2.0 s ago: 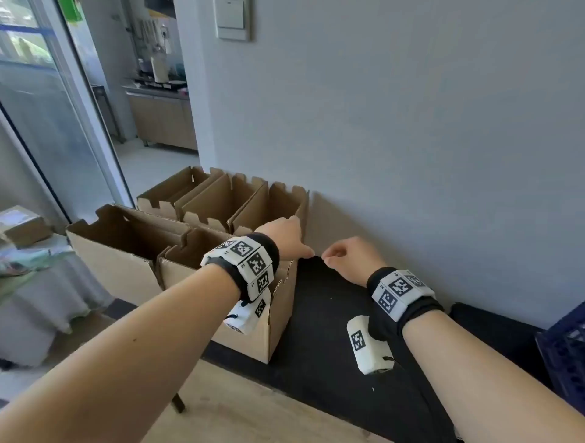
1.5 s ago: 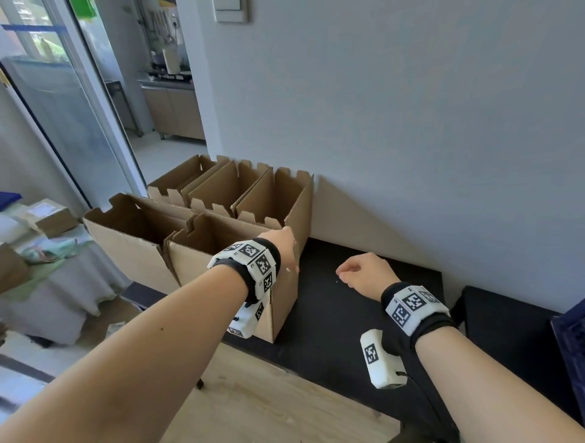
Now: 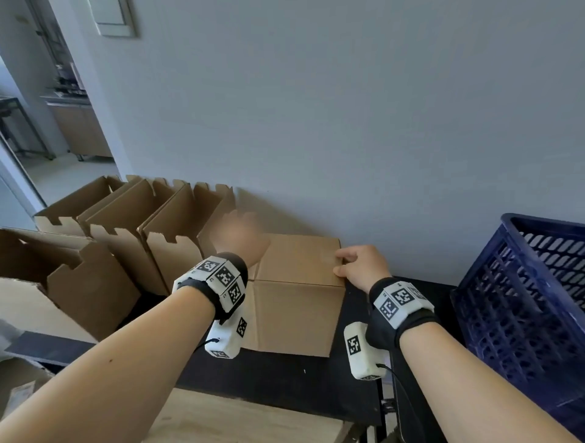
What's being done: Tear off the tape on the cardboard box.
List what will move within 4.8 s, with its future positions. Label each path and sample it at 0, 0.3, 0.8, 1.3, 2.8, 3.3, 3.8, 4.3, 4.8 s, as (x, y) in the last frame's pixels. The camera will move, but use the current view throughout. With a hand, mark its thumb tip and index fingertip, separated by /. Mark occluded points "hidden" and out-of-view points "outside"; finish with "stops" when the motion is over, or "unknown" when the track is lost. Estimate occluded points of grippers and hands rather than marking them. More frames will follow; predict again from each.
brown cardboard box: (291, 292) (279, 292) (277, 289) (278, 290) stops
left hand: (262, 239)/(253, 213) (297, 238)/(298, 224) (296, 254)/(301, 239) stops
right hand: (335, 271)/(335, 253) (326, 269)/(323, 263) (320, 259)/(307, 256) (321, 260)/(309, 256) (309, 257)/(311, 258) (317, 251)/(317, 258) (311, 259)/(305, 254) (318, 255)/(316, 257) (308, 270)/(322, 255)

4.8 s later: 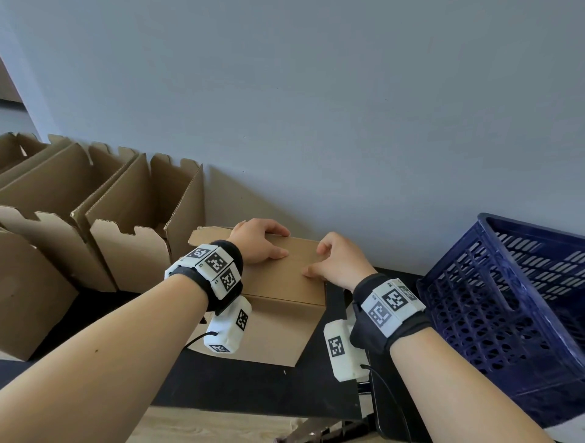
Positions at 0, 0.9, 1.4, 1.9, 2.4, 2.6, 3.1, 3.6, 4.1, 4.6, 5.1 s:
brown cardboard box: (268, 297) (268, 298) (268, 298) (288, 283) (295, 281) (297, 291) (301, 294) (306, 292) (320, 292) (307, 295) (300, 295)
strip of clear packing tape: (315, 274) (338, 269) (335, 268) (335, 226) (305, 201) (281, 223) (279, 241) (297, 246) (327, 253) (313, 242) (304, 245)
left hand: (287, 251)/(289, 233) (292, 253)/(292, 236) (293, 255)/(294, 238) (331, 218)/(324, 203) (304, 225)/(303, 198) (284, 239)/(276, 216) (290, 272)/(287, 221) (291, 274)/(289, 227) (294, 274)/(292, 227) (309, 297)/(307, 231) (307, 296)/(302, 230)
right hand: (300, 272)/(317, 254) (344, 277)/(334, 258) (341, 268)/(340, 262) (346, 219)/(339, 221) (313, 192)/(313, 188) (287, 217)/(290, 210) (285, 243)/(294, 224) (305, 246)/(310, 248) (347, 250)/(361, 246) (329, 234)/(317, 227) (322, 234)/(312, 231)

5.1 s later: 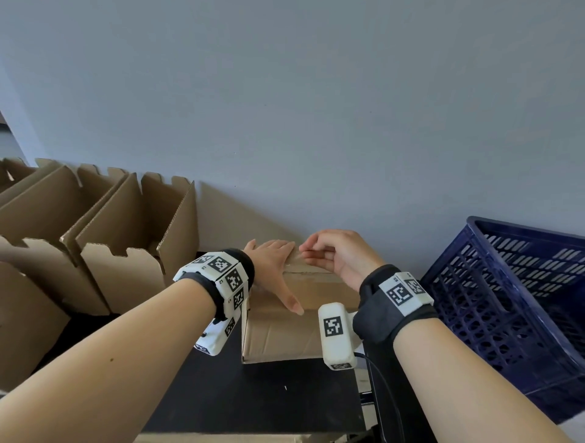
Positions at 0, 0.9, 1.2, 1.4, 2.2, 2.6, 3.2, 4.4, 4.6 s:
strip of clear packing tape: (298, 258) (327, 262) (347, 262) (344, 256) (311, 270) (323, 268) (322, 262) (355, 270) (375, 268)
left hand: (304, 310)/(296, 242) (300, 308)/(296, 242) (296, 308)/(297, 241) (296, 310)/(303, 245) (294, 313)/(306, 248) (286, 309)/(302, 246) (304, 309)/(309, 247) (306, 311)/(319, 248) (301, 309)/(315, 247)
right hand: (315, 247)/(305, 244) (344, 258)/(342, 257) (384, 250)/(371, 253) (360, 236)/(362, 247) (313, 258)/(313, 267) (325, 264)/(329, 260) (332, 256)/(329, 250) (372, 263)/(375, 259) (408, 263)/(406, 256)

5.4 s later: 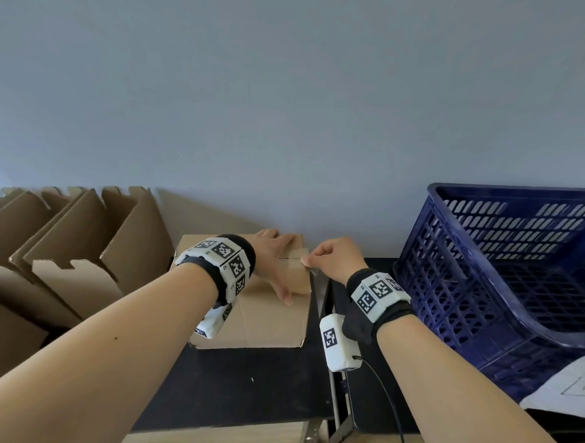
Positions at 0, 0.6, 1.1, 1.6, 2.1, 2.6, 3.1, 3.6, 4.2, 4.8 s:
strip of clear packing tape: (300, 262) (333, 261) (347, 230) (287, 224) (240, 209) (182, 203) (96, 229) (65, 249) (58, 321) (66, 361)
left hand: (291, 301)/(294, 234) (288, 299)/(296, 233) (320, 253)/(305, 220) (286, 205)/(286, 208) (241, 198)/(239, 201) (188, 186)/(199, 192) (106, 204)/(119, 225) (69, 237)/(70, 240) (69, 303)/(62, 302) (70, 350)/(77, 348)
right hand: (301, 259)/(310, 264) (350, 258)/(352, 258) (350, 223)/(357, 222) (292, 219)/(296, 213) (255, 201)/(257, 186) (211, 189)/(207, 193) (101, 230)/(108, 225) (78, 247)/(76, 242) (76, 311)/(71, 305) (113, 333)/(112, 334)

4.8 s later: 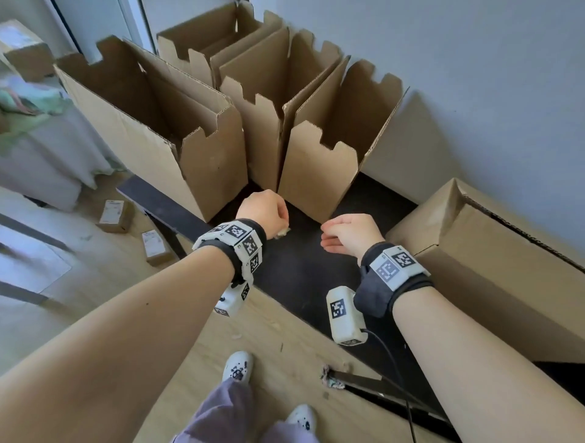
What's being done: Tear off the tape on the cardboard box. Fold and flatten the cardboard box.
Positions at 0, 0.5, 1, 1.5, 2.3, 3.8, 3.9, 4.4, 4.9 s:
brown cardboard box: (494, 274) (494, 274) (494, 274) (494, 274) (490, 284) (503, 260) (504, 262) (505, 248) (519, 238)
left hand: (283, 220)/(287, 221) (287, 246)/(287, 228) (306, 219)/(299, 220) (382, 144)/(371, 154) (527, 209)/(482, 161) (512, 202)/(505, 169) (504, 205)/(496, 179) (500, 209)/(490, 171) (498, 194)/(463, 142)
right hand: (323, 229)/(320, 229) (312, 230)/(310, 229) (318, 210)/(313, 209) (414, 149)/(405, 150) outside outside outside (563, 239)/(541, 222) outside

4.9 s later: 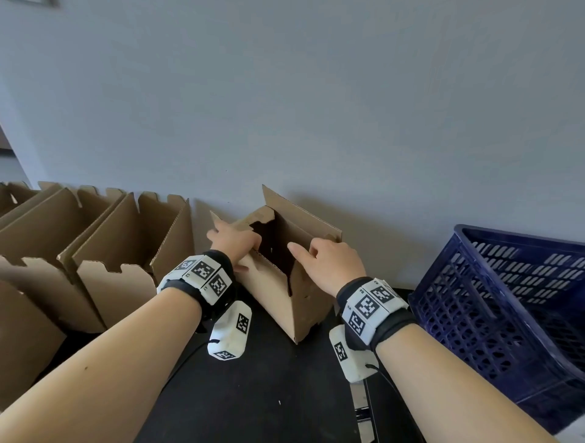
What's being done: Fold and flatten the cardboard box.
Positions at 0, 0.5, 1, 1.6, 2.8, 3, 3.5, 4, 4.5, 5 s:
brown cardboard box: (285, 269) (277, 276) (278, 267) (290, 295) (268, 314) (269, 319) (268, 323) (271, 319) (271, 320) (278, 323)
left hand: (252, 250)/(222, 225) (254, 253)/(228, 241) (237, 248)/(215, 227) (230, 276)/(245, 253) (235, 328)/(222, 299) (232, 330)/(222, 303) (249, 331)/(237, 296) (247, 311)/(232, 287) (228, 305)/(200, 297) (233, 311)/(205, 300)
right hand: (291, 243)/(311, 265) (348, 267)/(341, 264) (363, 258)/(352, 249) (354, 288)/(343, 265) (285, 326)/(286, 308) (284, 329)/(283, 315) (296, 317)/(280, 316) (311, 308)/(300, 301) (320, 332)/(332, 327) (331, 343)/(347, 331)

